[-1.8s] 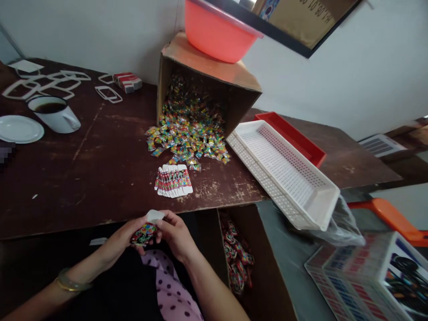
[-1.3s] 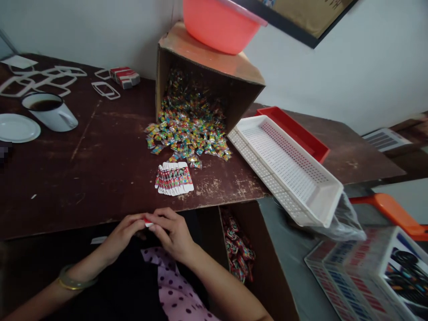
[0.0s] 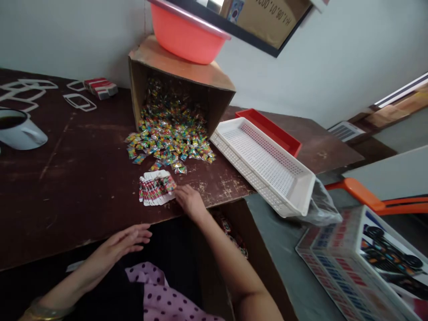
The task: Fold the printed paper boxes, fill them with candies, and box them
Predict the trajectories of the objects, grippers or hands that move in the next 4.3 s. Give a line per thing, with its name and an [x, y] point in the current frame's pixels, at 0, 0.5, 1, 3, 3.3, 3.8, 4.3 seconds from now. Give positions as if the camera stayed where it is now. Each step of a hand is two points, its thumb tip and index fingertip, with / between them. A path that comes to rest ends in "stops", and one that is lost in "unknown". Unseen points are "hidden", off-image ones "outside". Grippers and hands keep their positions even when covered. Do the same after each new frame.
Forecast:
colorful printed paper box: [167, 185] [125, 266] [131, 259] hidden [142, 231] [130, 243] [124, 246]
wrapped candy: hidden hidden hidden [202, 182] [169, 228] hidden hidden
left hand: [136, 227]/[148, 223] [142, 258]/[141, 250] [142, 248]/[134, 242] unknown
right hand: [171, 201]/[166, 200] [129, 258]/[134, 246] [141, 253]/[141, 241] [188, 196]/[194, 181] [177, 224]/[171, 222] [146, 225]/[147, 222] [133, 233]/[127, 230]

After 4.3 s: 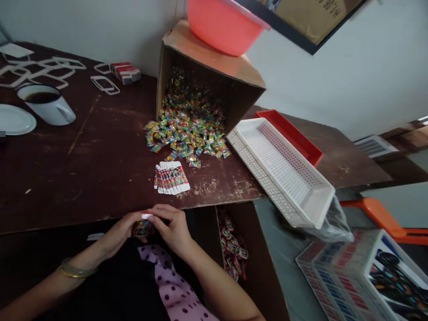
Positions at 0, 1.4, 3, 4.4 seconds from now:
colorful printed paper box: [142, 227] [218, 237] hidden hidden
colorful printed paper box: [181, 177] [181, 177] [143, 237] hidden
left hand: [147, 214]/[156, 220] [165, 233]/[172, 218] [158, 241]/[156, 236] unknown
right hand: [151, 217]/[145, 213] [218, 223]/[213, 219] [148, 239]/[148, 233] unknown

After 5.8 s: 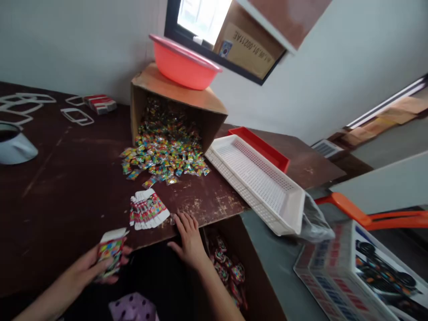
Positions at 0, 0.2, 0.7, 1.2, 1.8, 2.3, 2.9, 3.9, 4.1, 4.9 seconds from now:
colorful printed paper box: [110, 256] [125, 257] [117, 269] [119, 270] [124, 270] [119, 276] [148, 273] hidden hidden hidden
colorful printed paper box: [158, 207] [158, 207] [158, 207] [158, 207] [158, 207] [158, 207] [158, 207] [117, 279] [115, 291] [119, 302]
wrapped candy: [175, 218] [160, 251] hidden hidden hidden hidden hidden hidden hidden hidden
left hand: [118, 250]/[125, 244] [130, 256]/[135, 244] [118, 247]/[132, 261] [124, 258]/[135, 260] [129, 272]/[138, 260] [128, 269]/[138, 260] [134, 274]/[146, 258] [129, 272]/[129, 263] [128, 286]/[128, 278] [125, 289]/[127, 274]
right hand: [171, 238]/[173, 218] [164, 253]/[162, 248] [137, 250]/[133, 244] [127, 264]/[117, 257] [132, 261]/[131, 254] [131, 258]/[127, 254] [165, 258]/[159, 255] [126, 268]/[127, 251] [119, 285]/[126, 271] [136, 272]/[139, 270]

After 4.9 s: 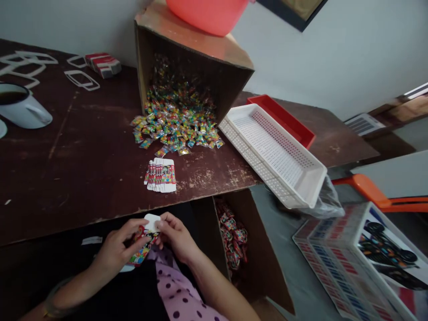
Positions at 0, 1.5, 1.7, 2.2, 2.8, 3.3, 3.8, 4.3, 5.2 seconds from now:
colorful printed paper box: [143, 244] [116, 244] [125, 203] [142, 220] [142, 226] [135, 229] hidden hidden hidden
colorful printed paper box: [169, 176] [169, 176] [169, 176] [169, 176] [169, 176] [169, 176] [169, 176] [169, 176] [170, 194]
wrapped candy: [183, 152] [184, 153] [185, 183] hidden hidden hidden hidden hidden hidden
left hand: [147, 236]/[148, 226] [110, 239]/[108, 226] [122, 208]/[123, 194] [148, 227]/[151, 213] [146, 218]/[152, 216] [145, 229]/[151, 221] [146, 217]/[153, 212] [148, 221]/[155, 216] [152, 212]/[156, 199]
right hand: [156, 225]/[158, 224] [183, 164]/[183, 154] [184, 201]/[185, 187] [154, 204]/[157, 206] [145, 222]/[143, 217] [141, 226]/[132, 217] [208, 202]/[204, 196] [171, 186]/[169, 187] [176, 182]/[177, 187]

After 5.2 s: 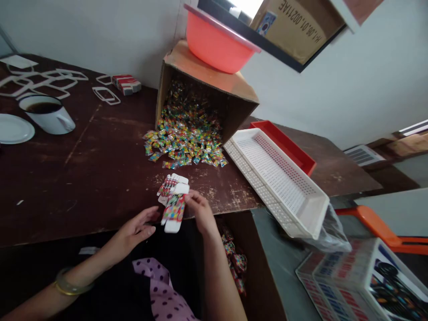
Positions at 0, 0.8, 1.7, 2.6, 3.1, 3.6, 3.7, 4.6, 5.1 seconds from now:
colorful printed paper box: [175, 209] [141, 262] [144, 266] [144, 280] [135, 273] [147, 224] [149, 216] [144, 235] [140, 240]
left hand: [157, 226]/[161, 213] [156, 257]/[154, 253] [149, 255]/[149, 246] [143, 262]/[158, 243] [141, 253]/[147, 240] unknown
right hand: [181, 197]/[182, 202] [152, 250]/[151, 248] [160, 243]/[161, 247] [149, 255]/[141, 255] [207, 172]/[207, 164] [218, 169]/[223, 163] [214, 173]/[218, 166] [159, 226]/[159, 218] [150, 228]/[142, 225]

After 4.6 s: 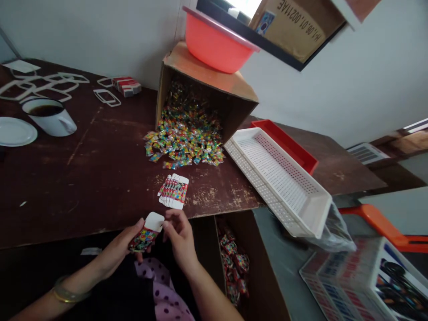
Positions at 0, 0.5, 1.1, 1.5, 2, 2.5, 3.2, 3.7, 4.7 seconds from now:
colorful printed paper box: [145, 235] [140, 241] [223, 256] hidden hidden hidden hidden hidden hidden
colorful printed paper box: [178, 192] [178, 192] [178, 192] [178, 186] [148, 246] [152, 252] [150, 264] [142, 271] [116, 267]
left hand: [146, 221]/[157, 234] [148, 229]/[156, 230] [154, 234]/[163, 227] [151, 229]/[159, 229] [155, 239]/[152, 231] [161, 257]/[153, 257] [154, 257]/[155, 248] [144, 253]/[155, 242] [115, 258]/[120, 242]
right hand: [160, 227]/[160, 219] [151, 229]/[143, 226] [203, 231]/[196, 228] [178, 202]/[176, 197] [147, 240]/[151, 224] [158, 247]/[160, 238] [161, 247]/[158, 245] [148, 252]/[141, 250] [206, 176]/[211, 168]

